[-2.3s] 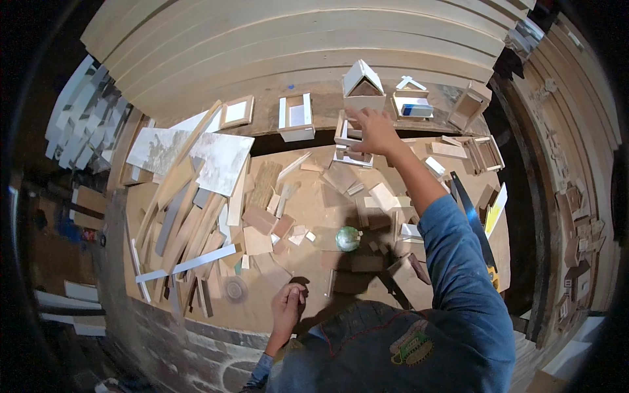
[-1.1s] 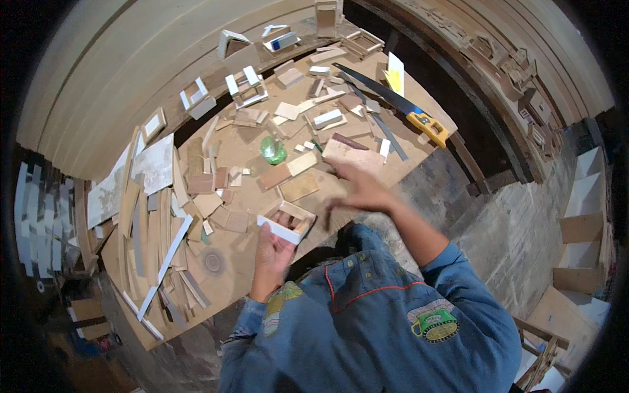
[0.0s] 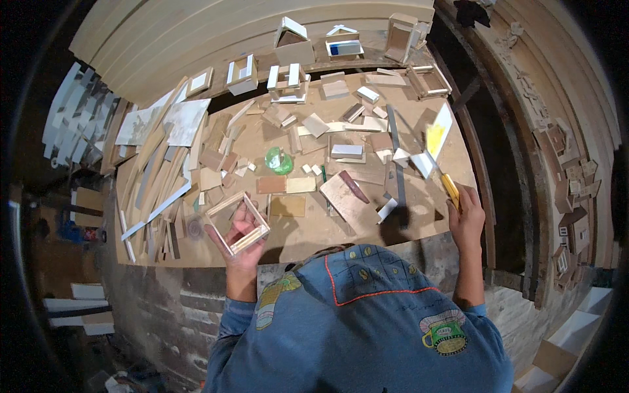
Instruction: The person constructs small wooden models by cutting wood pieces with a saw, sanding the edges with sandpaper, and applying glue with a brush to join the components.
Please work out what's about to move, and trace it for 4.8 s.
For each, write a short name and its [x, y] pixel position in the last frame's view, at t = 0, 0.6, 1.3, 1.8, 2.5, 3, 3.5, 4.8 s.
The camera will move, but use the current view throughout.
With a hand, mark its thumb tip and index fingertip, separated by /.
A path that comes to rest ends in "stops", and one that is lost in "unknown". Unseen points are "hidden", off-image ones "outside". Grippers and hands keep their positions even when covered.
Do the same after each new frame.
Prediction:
small open wooden box frame: [237, 225] [277, 223] [277, 208] [185, 245] [224, 247] [229, 244] [231, 244] [233, 240]
hand saw with yellow handle: [439, 172] [365, 160] [366, 152] stops
white board with yellow patch: [435, 138] [435, 138] [439, 138] [253, 239] [214, 244] stops
left hand: [201, 227]/[246, 196] [238, 219]/[288, 200] [242, 202]/[285, 186] [161, 250]/[183, 226] [203, 243]/[225, 228] [231, 261]/[207, 231] [234, 264]/[212, 228] [236, 261]/[213, 228]
right hand: [452, 204]/[455, 183] [377, 193]/[379, 174] [448, 154]/[444, 151] [281, 225]/[283, 220] [240, 259]/[220, 223] [249, 253]/[229, 219] [251, 254]/[233, 222] [257, 245]/[248, 229]

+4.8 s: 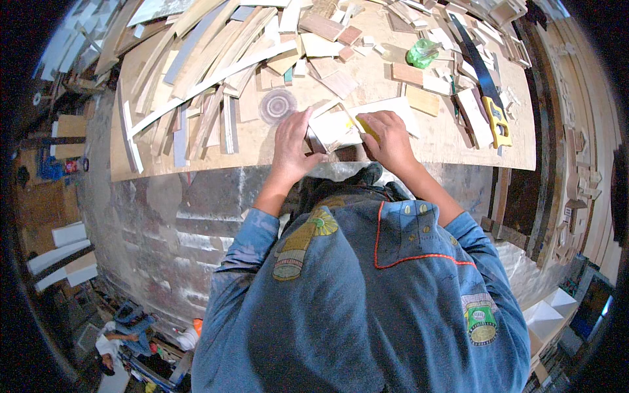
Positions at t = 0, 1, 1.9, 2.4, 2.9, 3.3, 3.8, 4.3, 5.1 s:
left hand: [325, 159]/[310, 109] [324, 163]/[302, 128] [327, 158]/[309, 108] [323, 156]/[315, 114] [335, 158]/[323, 104] [341, 144]/[340, 105] [338, 147]/[338, 110] [321, 166]/[313, 108] [323, 160]/[312, 110]
right hand: [368, 139]/[361, 117] [354, 156]/[347, 101] [357, 129]/[367, 130] [351, 133]/[364, 136] [352, 133]/[363, 134] [352, 132]/[363, 135] [352, 133]/[364, 135] [372, 145]/[357, 92] [366, 146]/[335, 101]

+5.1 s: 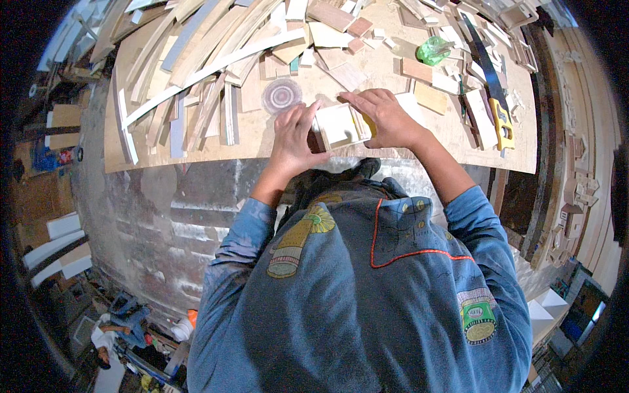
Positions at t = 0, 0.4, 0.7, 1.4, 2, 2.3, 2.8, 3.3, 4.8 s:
left hand: [326, 153]/[318, 102] [326, 155]/[316, 103] [327, 156]/[314, 105] [324, 157]/[314, 105] [348, 150]/[348, 91] [346, 143]/[347, 93] [331, 112]/[339, 102] [331, 113]/[339, 103] [323, 155]/[311, 100]
right hand: [371, 141]/[343, 93] [371, 142]/[346, 91] [367, 143]/[345, 92] [368, 143]/[348, 90] [379, 111]/[374, 109] [363, 118]/[367, 118] [343, 122]/[356, 125] [345, 122]/[355, 126] [366, 139]/[342, 93]

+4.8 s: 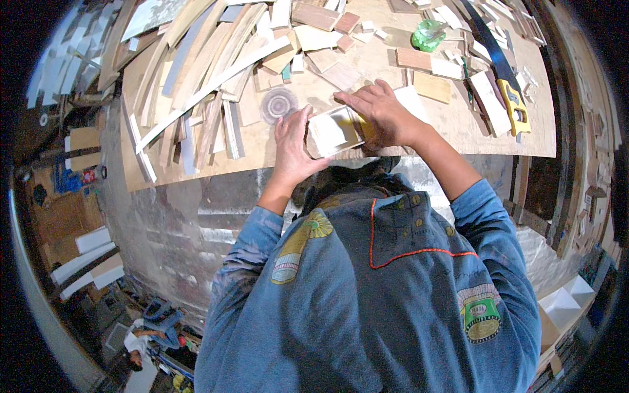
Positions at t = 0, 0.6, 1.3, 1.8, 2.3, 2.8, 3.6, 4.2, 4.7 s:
small open wooden box frame: [334, 132] [340, 129] [341, 129] [342, 129] [342, 129] [345, 129] stops
left hand: [328, 158]/[308, 106] [334, 150]/[301, 100] [328, 150]/[302, 101] [330, 152]/[304, 101] [332, 154]/[308, 103] [336, 160]/[319, 110] [364, 155]/[344, 103] [364, 144]/[347, 103] [358, 147]/[343, 106]
right hand: [370, 137]/[337, 95] [379, 138]/[341, 91] [381, 136]/[344, 90] [382, 138]/[346, 93] [383, 140]/[351, 87] [388, 143]/[360, 91] [409, 132]/[400, 86] [461, 130]/[466, 103] [525, 106]/[525, 99]

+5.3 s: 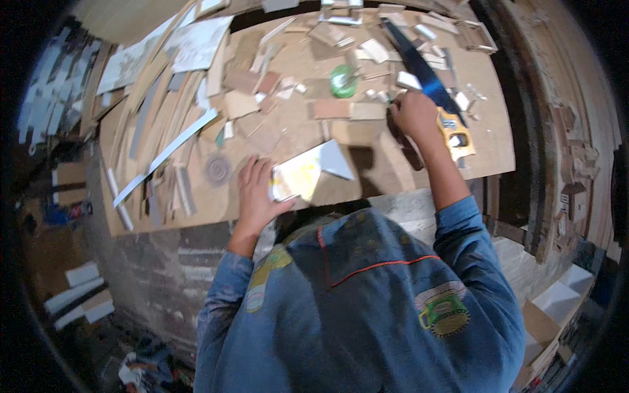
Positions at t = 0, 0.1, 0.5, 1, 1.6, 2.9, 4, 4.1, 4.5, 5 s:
small open wooden box frame: [278, 184] [282, 184] [281, 183] [281, 183] [283, 183] [285, 184] [285, 181] [285, 181] [266, 191] [266, 191]
green pencil: [397, 126] [397, 124] [395, 119] [393, 113] [382, 112] [280, 168] [300, 196] [304, 189] [290, 200] [229, 208]
left hand: [289, 199]/[272, 164] [290, 198]/[272, 162] [291, 198]/[273, 162] [290, 197]/[273, 162] [292, 197]/[274, 161] [294, 196]/[275, 162] [294, 197]/[273, 160] [295, 197]/[271, 158] [245, 175]/[218, 151] [292, 233]/[285, 205]
right hand: [397, 105]/[401, 106] [395, 100]/[399, 102] [389, 101]/[390, 102] [402, 93]/[404, 94] [390, 90]/[393, 92] [300, 175]/[291, 164] [314, 195]/[306, 182] [319, 188]/[312, 175] [314, 191]/[311, 186] [255, 186]/[258, 179]

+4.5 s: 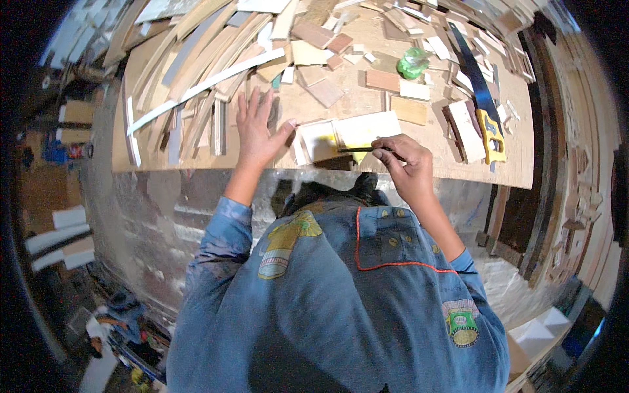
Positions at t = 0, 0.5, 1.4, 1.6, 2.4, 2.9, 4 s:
green pencil: [360, 149] [295, 139] [275, 141] [276, 141] [276, 140] [277, 142] [287, 164]
left hand: [293, 124]/[272, 93] [328, 195]/[328, 165] [320, 166]/[295, 110] [324, 161]/[301, 108] stops
right hand: [376, 150]/[375, 145] [321, 128]/[324, 122] [299, 139]/[300, 129] [298, 140]/[300, 131] [297, 136]/[300, 128] [297, 140]/[299, 132] [312, 153]/[314, 146]

